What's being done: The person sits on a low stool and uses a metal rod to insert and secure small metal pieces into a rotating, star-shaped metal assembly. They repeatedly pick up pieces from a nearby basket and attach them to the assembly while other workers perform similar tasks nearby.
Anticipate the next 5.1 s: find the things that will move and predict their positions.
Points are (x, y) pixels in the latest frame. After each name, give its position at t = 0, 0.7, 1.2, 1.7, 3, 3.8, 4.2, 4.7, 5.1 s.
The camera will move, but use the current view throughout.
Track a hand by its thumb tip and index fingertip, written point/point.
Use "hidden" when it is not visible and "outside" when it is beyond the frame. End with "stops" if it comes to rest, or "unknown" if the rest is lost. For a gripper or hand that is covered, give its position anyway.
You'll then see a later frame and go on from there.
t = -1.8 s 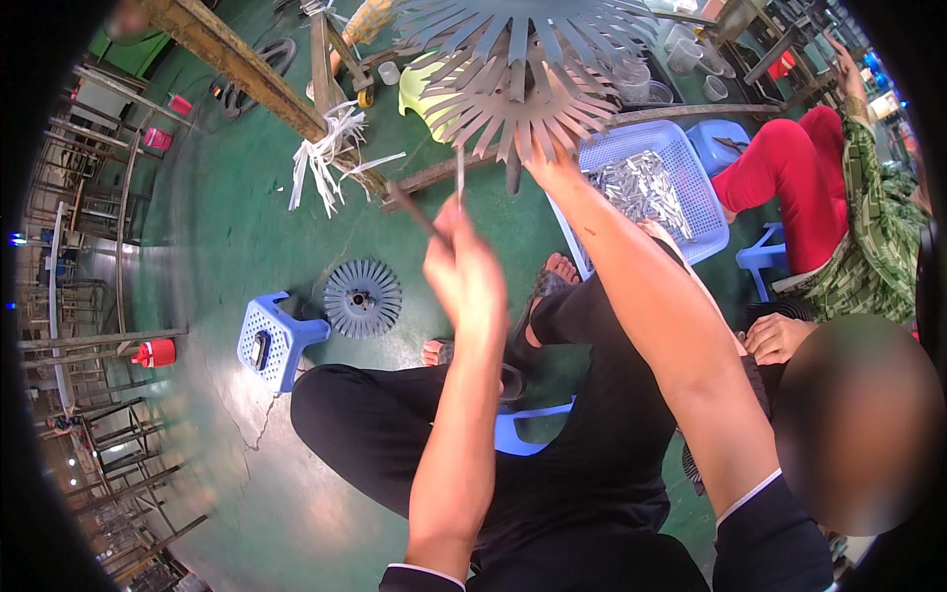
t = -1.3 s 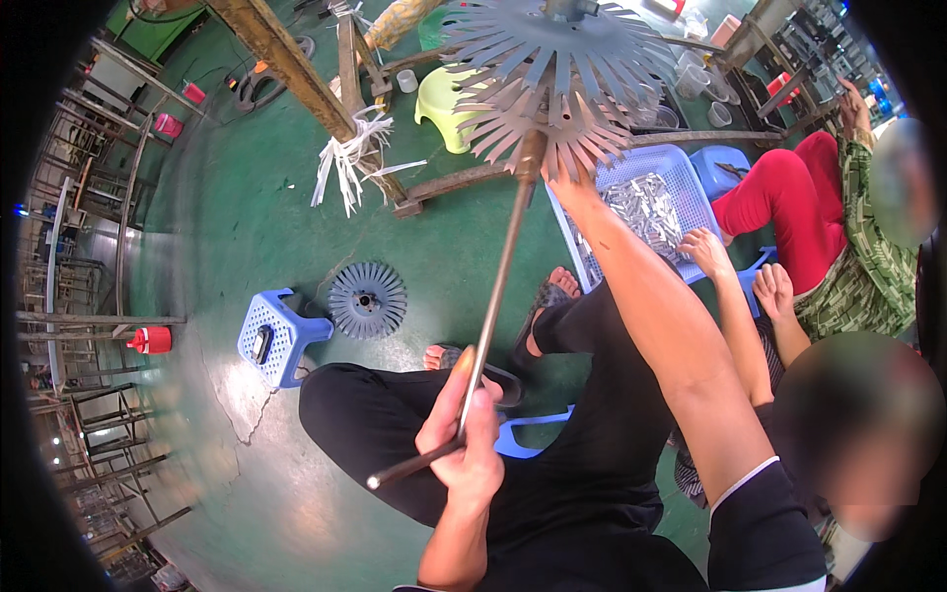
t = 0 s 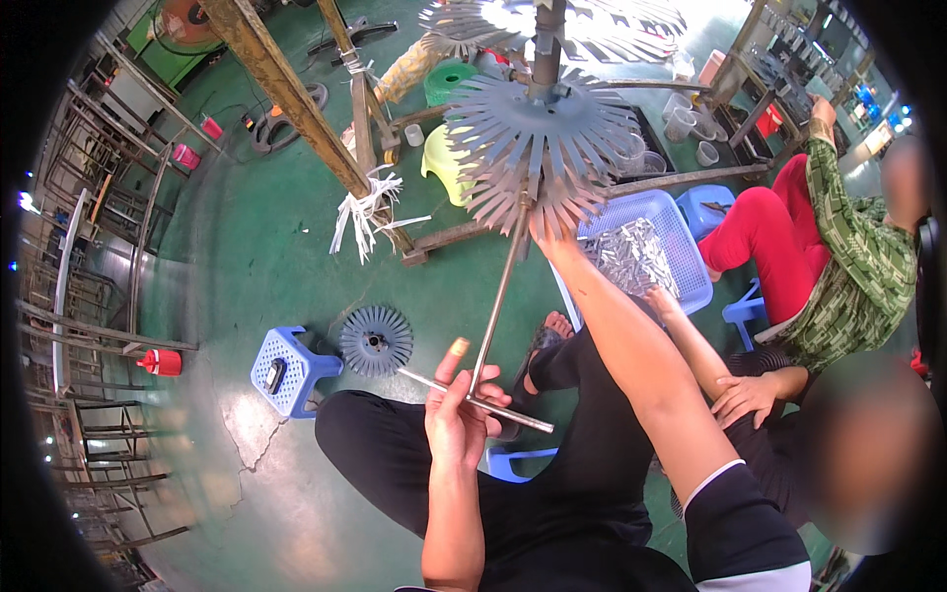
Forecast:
metal T-handle socket wrench: (496, 318) (520, 315) (498, 301) (500, 303) (502, 283) (506, 289) (509, 289) (502, 293) (338, 357)
left hand: (453, 372)/(470, 352) (502, 384)/(505, 365) (480, 393)/(490, 361) (436, 388)/(460, 360) (478, 358)/(472, 314) (487, 349)/(475, 308) (490, 341)/(481, 302) (482, 345)/(473, 301) (291, 402)/(296, 395)
right hand: (533, 201)/(535, 188) (549, 206)/(550, 204) (547, 202)/(547, 200) unknown

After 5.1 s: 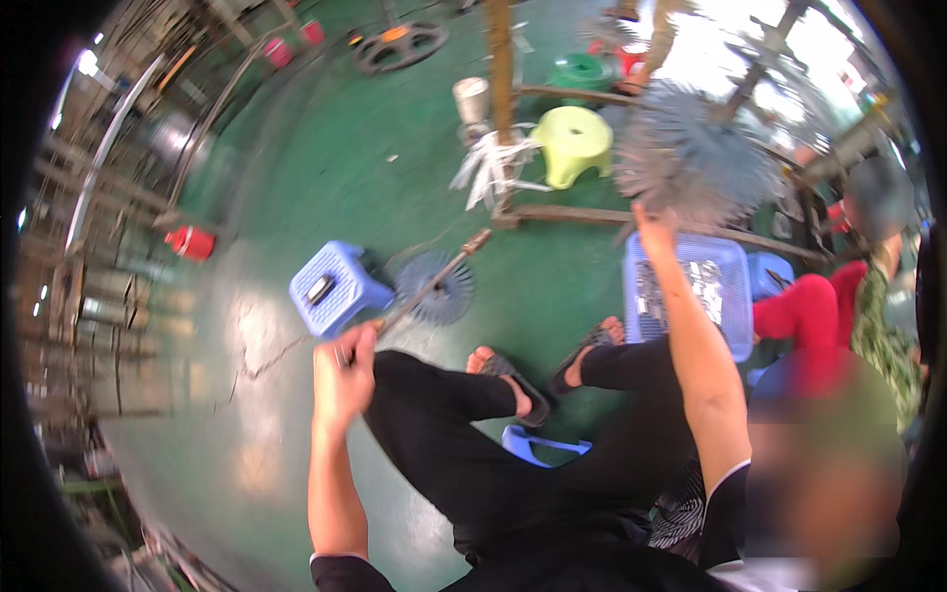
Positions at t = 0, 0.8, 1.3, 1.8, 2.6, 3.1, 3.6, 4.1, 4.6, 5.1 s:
metal T-handle socket wrench: (414, 299) (443, 399) (433, 386) (443, 371) (463, 342) stops
slotted grey metal disc: (435, 287) (411, 269) (434, 276) (571, 298) (582, 229) (591, 223) (615, 205) (652, 200) (649, 192) (649, 189)
left hand: (368, 333)/(371, 327) (402, 396)/(407, 403) (394, 379)/(383, 380) (485, 299)/(461, 269) (562, 267)/(556, 257) (585, 261)/(579, 254) (598, 238)/(598, 232) (603, 206)/(597, 191) (615, 206)/(606, 187) (573, 243)/(568, 226)
right hand: (633, 207)/(659, 210) (440, 306)/(447, 289) (460, 301)/(465, 287) (579, 308)/(571, 301) (636, 208)/(666, 201) (628, 219)/(639, 215) (673, 235)/(681, 229) (625, 243)/(635, 230) (623, 228)/(629, 211) (628, 237)/(631, 223)

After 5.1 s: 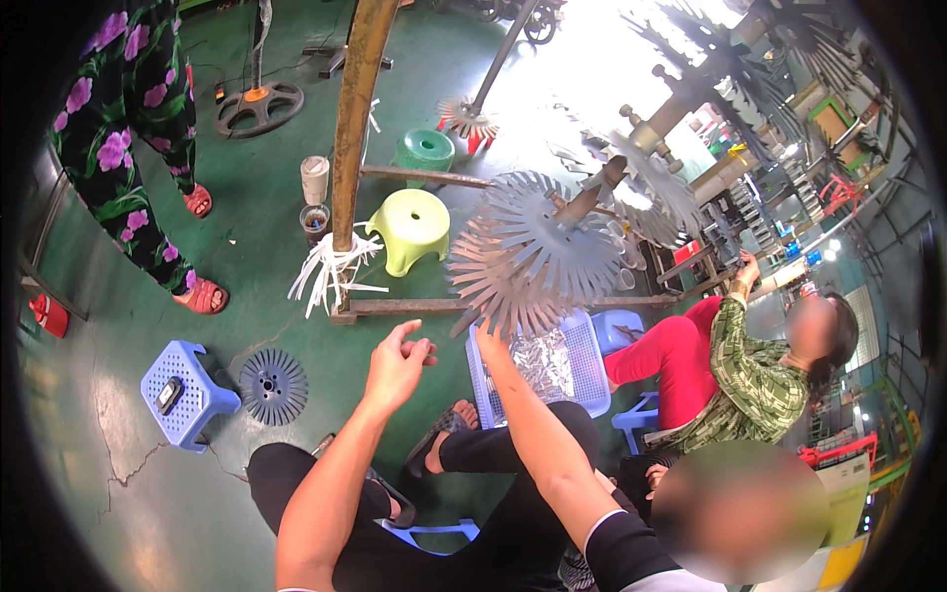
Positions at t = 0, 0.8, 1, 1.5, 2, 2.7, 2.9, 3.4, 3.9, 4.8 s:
metal T-handle socket wrench: (321, 445) (321, 445) (321, 445) (305, 471) (291, 527) (263, 528) (270, 510) (465, 474) (443, 434) (477, 420)
slotted grey metal disc: (506, 278) (527, 267) (534, 269) (547, 272) (503, 278) (487, 276) (484, 277) (491, 276) (509, 266) (512, 268)
left hand: (427, 345)/(421, 324) (254, 388)/(248, 371) (304, 464)/(287, 452) (288, 492)/(284, 476) (278, 519)/(293, 528) (229, 562)/(252, 549) (257, 572)/(270, 552) (450, 571)/(437, 504) (437, 498)/(439, 476) (462, 461)/(466, 438)
right hand: (483, 324)/(485, 310) (490, 322)/(494, 298) (498, 310)/(502, 293) (507, 306)/(515, 291) (475, 318)/(478, 297) (459, 309)/(471, 293) (460, 310)/(470, 296) (468, 310)/(478, 294) (484, 302)/(490, 287) (479, 306)/(484, 294)

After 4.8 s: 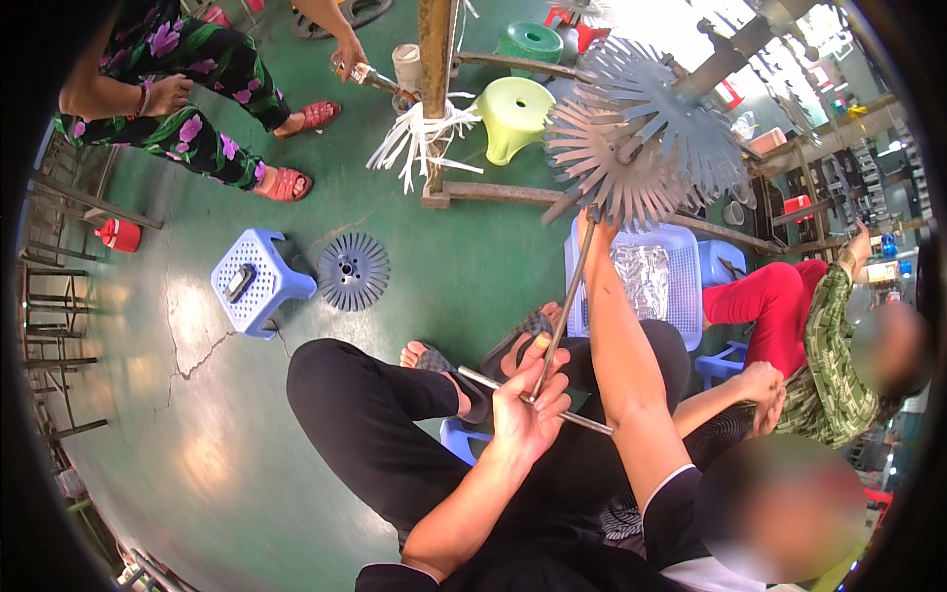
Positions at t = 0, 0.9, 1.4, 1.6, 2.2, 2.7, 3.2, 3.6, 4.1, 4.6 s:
metal T-handle socket wrench: (562, 318) (562, 303) (572, 305) (571, 297) (571, 303) (559, 316) (558, 309) (554, 308) (553, 307) (544, 298)
slotted grey metal disc: (618, 163) (605, 167) (595, 168) (593, 172) (600, 173) (616, 167) (616, 168) (607, 171) (607, 175) (604, 179)
left hand: (536, 363)/(546, 338) (512, 347)/(519, 316) (530, 343)/(533, 310) (519, 346)/(524, 313) (541, 372)/(537, 330) (503, 359)/(534, 352) (520, 357)/(530, 341) (518, 353)/(527, 336) (518, 354)/(529, 338) (519, 360)/(526, 333)
right hand: (579, 198)/(586, 187) (572, 202)/(584, 187) (564, 210)/(574, 193) (560, 208)/(570, 191) (568, 210)/(579, 193) (588, 209)/(597, 194) (578, 215)/(590, 202) (573, 218)/(587, 200) (568, 220)/(581, 203) (579, 221)/(587, 206)

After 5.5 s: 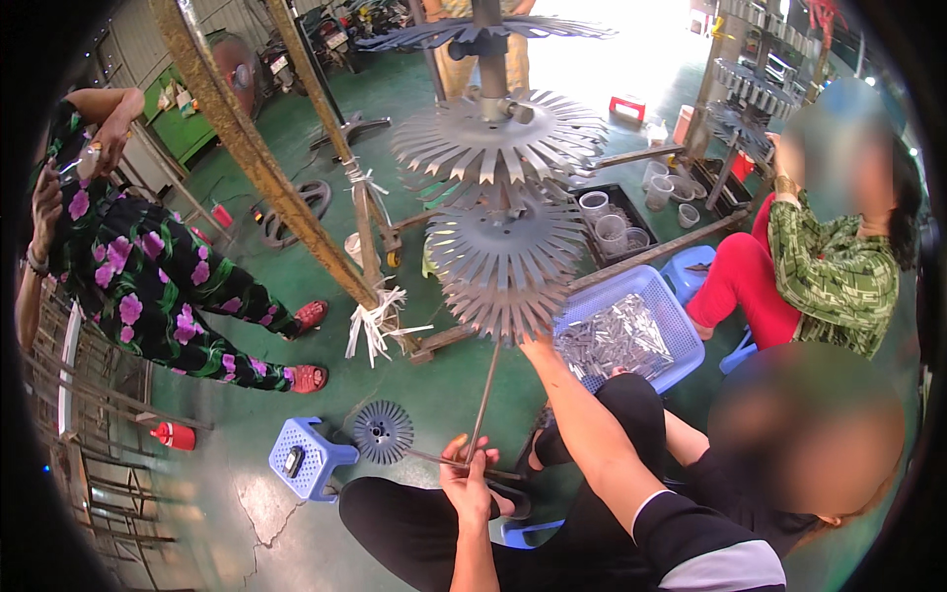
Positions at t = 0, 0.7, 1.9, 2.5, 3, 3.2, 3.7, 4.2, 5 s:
metal T-handle socket wrench: (482, 407) (500, 408) (368, 485) (402, 535) (431, 441) stops
slotted grey metal disc: (506, 293) (511, 293) (523, 282) (527, 259) stops
left hand: (482, 452)/(462, 437) (492, 445)/(490, 423) (358, 536)/(355, 518) (409, 549)/(415, 543) (411, 510)/(422, 504) (414, 510)/(426, 506) (423, 512)/(435, 509) (443, 511)/(456, 504) (462, 478)/(478, 477)
right hand: (513, 332)/(510, 317) (515, 326)/(512, 314) (528, 314)/(532, 300) (533, 414)/(539, 406) (520, 456)/(530, 449) (514, 481)/(524, 475) (498, 463)/(505, 454) (630, 476)/(636, 460) (592, 538)/(588, 542)

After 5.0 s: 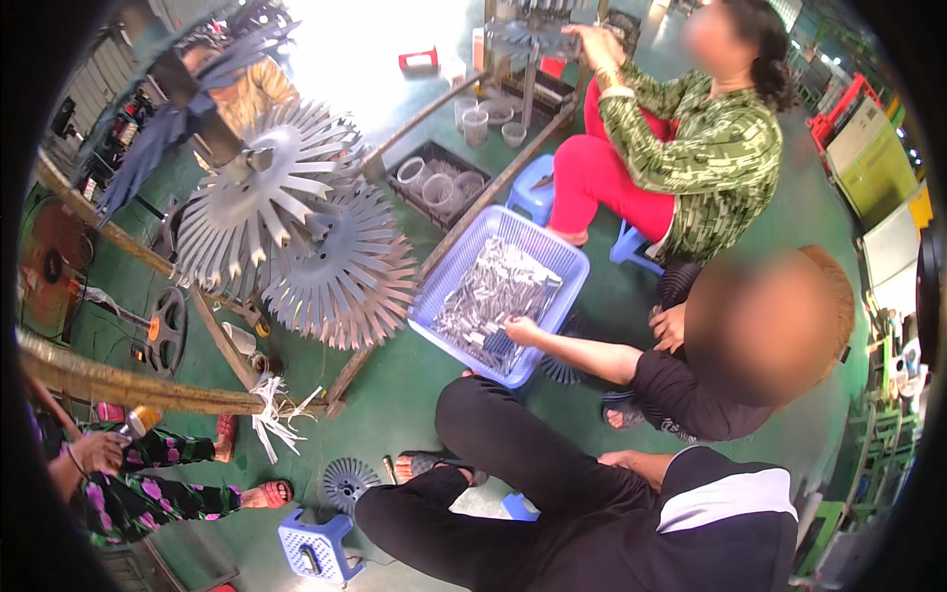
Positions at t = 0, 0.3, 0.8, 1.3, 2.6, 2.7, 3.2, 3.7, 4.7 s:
metal T-handle socket wrench: (391, 471) (391, 471) (391, 471) (391, 471) (391, 471) (391, 471) (391, 471) (399, 499) (414, 491)
left hand: (435, 497)/(449, 486) (427, 521)/(441, 508) (379, 583)/(373, 560) (409, 539)/(367, 545) (407, 536)/(363, 543) (405, 546)/(362, 553) (432, 541)/(383, 543) (414, 510)/(404, 512) (418, 514)/(414, 513)
right hand: (588, 469)/(588, 473) (565, 480)/(561, 482) (583, 458)/(589, 418) (587, 446)/(593, 395) (592, 448)/(600, 405) (586, 446)/(595, 406) (509, 414)/(512, 397) (523, 383)/(523, 358) (533, 368)/(529, 342)

